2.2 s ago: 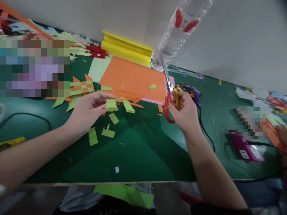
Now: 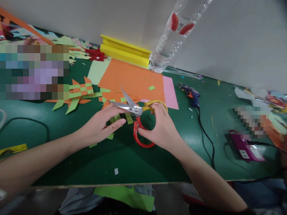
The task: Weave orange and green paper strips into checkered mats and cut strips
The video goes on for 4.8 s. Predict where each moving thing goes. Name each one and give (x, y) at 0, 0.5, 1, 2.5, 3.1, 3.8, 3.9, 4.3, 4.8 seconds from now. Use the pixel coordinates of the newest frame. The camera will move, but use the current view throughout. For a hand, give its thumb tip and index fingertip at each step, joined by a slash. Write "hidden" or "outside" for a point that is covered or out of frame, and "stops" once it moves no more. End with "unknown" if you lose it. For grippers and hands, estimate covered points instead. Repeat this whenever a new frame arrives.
scissors with red and yellow handles: (139, 111) (132, 116) (147, 103) (159, 96) stops
left hand: (124, 119)/(130, 114) (126, 121)/(126, 122) (111, 102)/(113, 108) (106, 97)/(107, 89) (117, 113)/(117, 101) (109, 100)/(109, 101) (108, 99)/(107, 100) (102, 91)/(101, 100) (105, 94)/(100, 81)
right hand: (140, 125)/(146, 109) (135, 130)/(140, 114) (146, 117)/(153, 105) (158, 107)/(165, 97) stops

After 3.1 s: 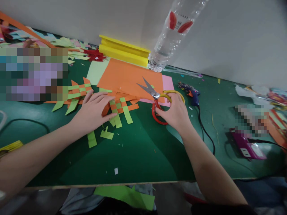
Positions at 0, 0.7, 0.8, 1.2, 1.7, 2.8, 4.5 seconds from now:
scissors with red and yellow handles: (157, 96) (156, 96) (156, 96) (156, 96) (157, 95) (155, 96) (142, 110)
small orange and green woven paper mat: (118, 106) (117, 108) (117, 108) (117, 108) (117, 108) (116, 108) (113, 99)
left hand: (117, 113)/(117, 101) (109, 100)/(108, 101) (107, 99)/(106, 100) (101, 92)/(100, 100) (104, 95)/(99, 81) (115, 115)/(110, 105) (112, 101)/(105, 101)
right hand: (156, 108)/(163, 97) (156, 108)/(163, 97) (155, 108)/(163, 97) (156, 107)/(162, 97) (156, 107)/(163, 97) (156, 107)/(162, 97) (149, 116)/(148, 105)

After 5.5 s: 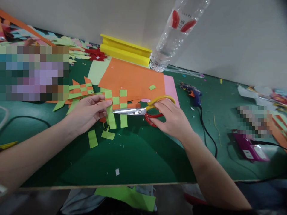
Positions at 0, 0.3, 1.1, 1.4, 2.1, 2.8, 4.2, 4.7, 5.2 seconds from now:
scissors with red and yellow handles: (143, 112) (143, 111) (151, 105) (144, 110) (143, 111) (143, 111) (143, 112) (143, 111) (146, 107)
right hand: (151, 116)/(151, 107) (152, 115)/(151, 107) (154, 115)/(159, 102) (151, 117)/(152, 104) (153, 115)/(150, 106) (153, 115)/(150, 106) (151, 117)/(150, 107) (152, 115)/(151, 107) (155, 113)/(153, 103)

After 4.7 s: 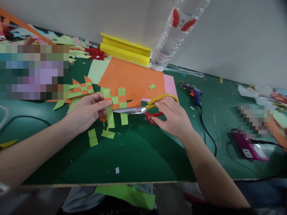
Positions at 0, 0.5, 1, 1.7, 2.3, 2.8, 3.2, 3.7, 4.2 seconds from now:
scissors with red and yellow handles: (143, 110) (146, 106) (153, 99) (164, 90) (166, 90) (151, 102) (146, 106) (145, 108) (144, 109)
left hand: (112, 103)/(104, 101) (111, 103)/(104, 100) (107, 98)/(105, 89) (113, 110)/(114, 103) (110, 102)/(108, 102) (109, 100)/(107, 98) (111, 102)/(108, 97) (112, 103)/(113, 102) unknown
right hand: (152, 115)/(151, 106) (155, 112)/(153, 103) (159, 107)/(162, 99) (166, 102)/(172, 94) (166, 103)/(172, 94) (156, 112)/(160, 102) (152, 115)/(154, 104) (151, 117)/(152, 104) (150, 118)/(151, 105)

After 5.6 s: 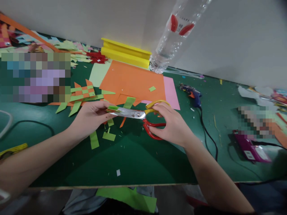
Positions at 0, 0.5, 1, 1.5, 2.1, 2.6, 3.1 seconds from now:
left hand: (116, 115)/(118, 111) (116, 117)/(119, 113) (116, 118)/(121, 114) (116, 118)/(118, 116) (116, 118)/(120, 117) stops

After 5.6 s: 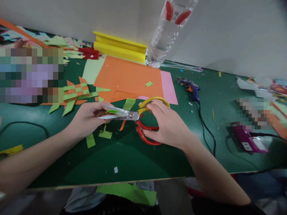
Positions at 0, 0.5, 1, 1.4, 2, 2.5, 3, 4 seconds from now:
scissors with red and yellow handles: (135, 116) (135, 117) (146, 105) (149, 99) (140, 107) (138, 106) (142, 105) (138, 106)
small orange and green woven paper mat: (117, 112) (118, 112) (108, 103) (100, 97) (105, 103) (110, 107) stops
left hand: (113, 119)/(116, 112) (115, 118)/(117, 112) (110, 105)/(110, 101) (103, 99)/(100, 96) (109, 103)/(102, 106) (111, 106)/(103, 105) (109, 103)/(102, 103) (112, 107)/(103, 106)
right hand: (143, 126)/(142, 110) (142, 127)/(142, 111) (149, 119)/(153, 101) (152, 111)/(156, 96) (144, 118)/(147, 101) (145, 116)/(146, 103) (144, 119)/(148, 103) (145, 115)/(146, 105)

